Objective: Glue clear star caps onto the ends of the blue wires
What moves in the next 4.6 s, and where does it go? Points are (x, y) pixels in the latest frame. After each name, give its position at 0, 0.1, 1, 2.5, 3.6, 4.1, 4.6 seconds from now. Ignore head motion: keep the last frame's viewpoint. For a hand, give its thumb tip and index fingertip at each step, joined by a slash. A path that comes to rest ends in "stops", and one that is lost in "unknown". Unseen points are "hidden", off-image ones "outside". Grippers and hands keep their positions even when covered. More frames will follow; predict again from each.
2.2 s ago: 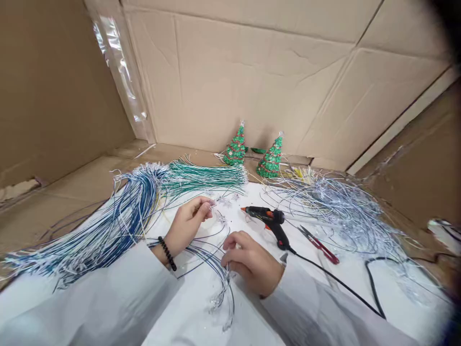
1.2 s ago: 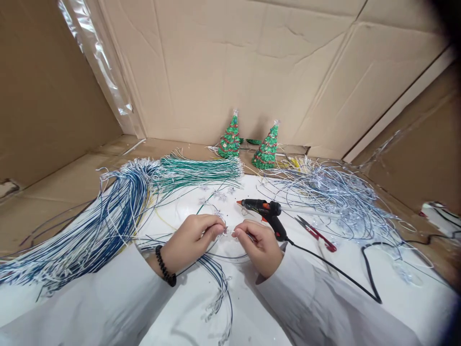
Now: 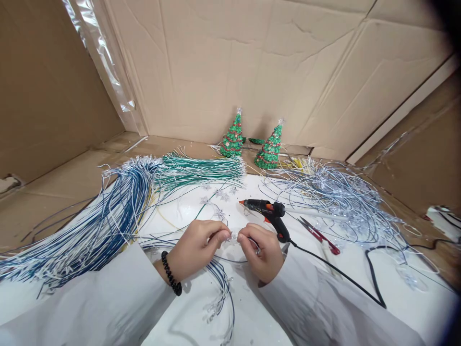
clear star cap: (232, 235) (232, 235) (215, 209) hidden hidden hidden hidden
blue wire with LED tip: (229, 260) (229, 260) (232, 227) hidden hidden hidden hidden
clear star cap: hidden hidden hidden (230, 202) (232, 205) (229, 200) (212, 191)
left hand: (229, 231)/(230, 241) (229, 230)/(231, 240) (221, 224)/(222, 220) (226, 200)/(231, 204) (229, 203)/(233, 207) (228, 201)/(231, 204) (213, 185)/(213, 191)
right hand: (242, 236)/(242, 249) (241, 234)/(241, 247) (258, 224)/(274, 239) (258, 214)/(260, 214) (263, 214)/(264, 214) (263, 214)/(264, 212) (277, 266)/(285, 265)

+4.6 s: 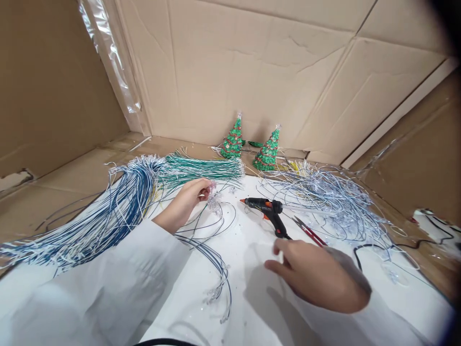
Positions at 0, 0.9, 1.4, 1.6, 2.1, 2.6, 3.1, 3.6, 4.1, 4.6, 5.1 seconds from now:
clear star cap: (212, 188) (214, 195) (226, 204) (227, 206) (228, 207) (230, 210) (229, 216) (229, 218) (229, 219) (228, 215) (219, 198)
blue wire with LED tip: (215, 255) (202, 242) (213, 237) (214, 235) (214, 236) (215, 239) (215, 242) (215, 243) (216, 244) (216, 243) (215, 236)
left hand: (213, 183)/(213, 189) (216, 190)/(215, 196) (227, 200)/(224, 206) (228, 201)/(226, 208) (228, 202)/(227, 210) (235, 208)/(231, 213) (234, 213)/(231, 218) (234, 214)/(230, 222) (235, 215)/(229, 224) (233, 213)/(229, 220) (220, 200)/(218, 201)
right hand: (270, 259)/(278, 259) (222, 249)/(221, 252) (234, 221)/(237, 224) (234, 221)/(236, 219) (235, 222)/(237, 221) (235, 222)/(233, 225) (235, 226)/(232, 231) (234, 226)/(232, 232) (234, 227)/(231, 232) (232, 224)/(231, 230) (242, 220)/(240, 218)

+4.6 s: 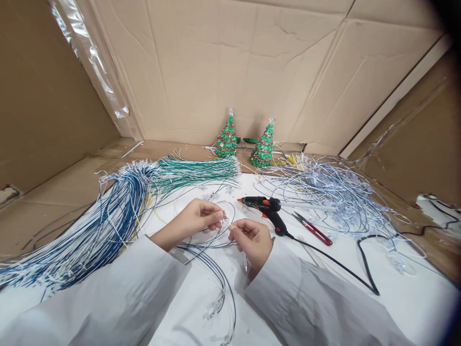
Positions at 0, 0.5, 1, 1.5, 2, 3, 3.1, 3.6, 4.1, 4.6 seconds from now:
black and orange hot glue gun: (267, 208) (267, 208) (267, 208) (267, 208) (267, 208) (265, 206) (265, 206) (271, 210) (264, 222) (264, 224)
clear star cap: (224, 217) (214, 200) hidden hidden hidden hidden hidden hidden hidden hidden
clear star cap: hidden hidden hidden hidden hidden (205, 195) (206, 196) (215, 201) (218, 210) (218, 210)
left hand: (229, 215)/(226, 222) (216, 202)/(214, 203) (239, 234)/(234, 243) (204, 192)/(206, 204) (196, 201)/(207, 187) (203, 187)/(207, 187) (204, 187)/(208, 188) (216, 197)/(219, 206) (220, 202)/(219, 211) (221, 204)/(218, 214)
right hand: (229, 227)/(229, 232) (239, 221)/(237, 220) (240, 234)/(236, 231) (254, 218)/(269, 242) (268, 216)/(280, 242) (264, 211)/(286, 219) (262, 212)/(282, 216) (257, 215)/(255, 218) (257, 226)/(259, 230) (261, 229)/(265, 235)

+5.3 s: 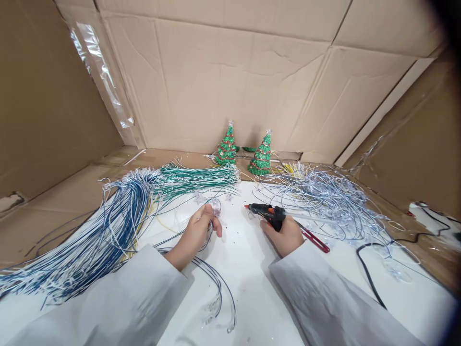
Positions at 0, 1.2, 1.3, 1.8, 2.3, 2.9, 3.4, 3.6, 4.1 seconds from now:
clear star cap: (215, 210) (252, 221) (251, 226) (237, 230) (237, 226) (238, 228) (237, 228) (236, 231) (235, 233)
blue wire with LED tip: hidden (201, 256) (203, 256) (206, 252) (209, 250) (206, 250) (204, 252) (203, 253) (202, 256)
left hand: (213, 200)/(216, 218) (222, 243)/(228, 227) (220, 239)/(231, 230) (229, 227)/(232, 228) (225, 230)/(231, 224) (227, 220)/(221, 226) (226, 221)/(222, 229) (226, 223)/(221, 229) (228, 226)/(224, 233)
right hand: (263, 219)/(269, 216) (246, 222)/(246, 224) (245, 227)/(246, 229) (230, 237)/(238, 228) (232, 232)/(238, 224) (234, 233)/(238, 226) (235, 234)/(236, 224) (234, 235)/(234, 227) (233, 237)/(233, 230)

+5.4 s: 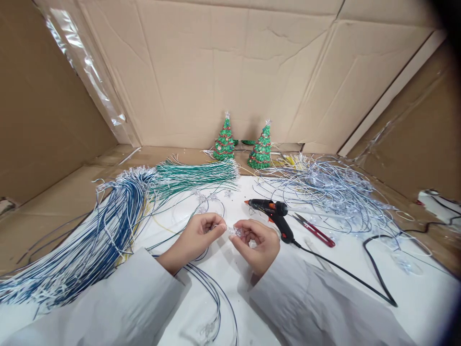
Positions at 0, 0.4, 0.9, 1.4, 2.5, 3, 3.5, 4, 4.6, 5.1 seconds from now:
black and orange hot glue gun: (273, 210) (273, 210) (273, 210) (273, 210) (273, 210) (274, 205) (282, 201) (250, 195) (237, 216) (266, 205)
clear star cap: (234, 232) (216, 205) hidden hidden hidden hidden hidden hidden hidden hidden
blue wire with LED tip: (201, 258) (198, 245) hidden hidden hidden hidden hidden hidden hidden hidden
blue wire with LED tip: hidden hidden (221, 285) (221, 292) (217, 233) (209, 227) (208, 223) (199, 221) (200, 221) (184, 213)
clear star cap: hidden hidden hidden hidden hidden hidden hidden hidden (225, 224) (212, 216)
left hand: (230, 224)/(224, 233) (214, 205)/(212, 207) (234, 280)/(240, 272) (220, 310)/(231, 301) (232, 244)/(227, 247) (228, 228)/(222, 245) (224, 221)/(224, 243) (227, 226)/(207, 233) (229, 227)/(226, 228) (212, 210)/(212, 224)
right hand: (233, 236)/(235, 229) (237, 229)/(243, 213) (237, 232)/(238, 234) (249, 231)/(250, 233) (321, 201)/(329, 206) (273, 211)/(288, 201) (274, 208)/(278, 210) (249, 208)/(249, 198) (229, 225)/(248, 214) (246, 210)/(249, 214)

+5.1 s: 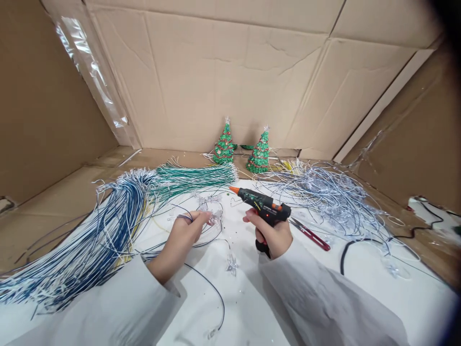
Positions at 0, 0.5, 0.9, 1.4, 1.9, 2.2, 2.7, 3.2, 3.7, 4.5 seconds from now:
black and orange hot glue gun: (264, 208) (256, 230) (255, 229) (250, 236) (245, 244) (248, 234) (255, 211) stops
blue wire with LED tip: (184, 214) (181, 213) (183, 214) (182, 215) (181, 216) (181, 214) (197, 223) (202, 228) (205, 226) (202, 246)
clear star cap: (212, 218) (208, 212) (212, 216) (212, 215) (211, 216) (208, 217) (219, 226) (220, 230) (224, 238) (242, 216)
left hand: (212, 213)/(211, 226) (207, 207)/(207, 220) (209, 208)/(210, 223) (210, 209)/(212, 221) (209, 209)/(210, 223) (209, 208)/(209, 223) (220, 222)/(213, 237) (221, 230)/(209, 243) (223, 229)/(222, 240) (228, 258)/(201, 272)
right hand: (245, 213)/(248, 217) (243, 232)/(248, 234) (249, 234)/(252, 233) unknown

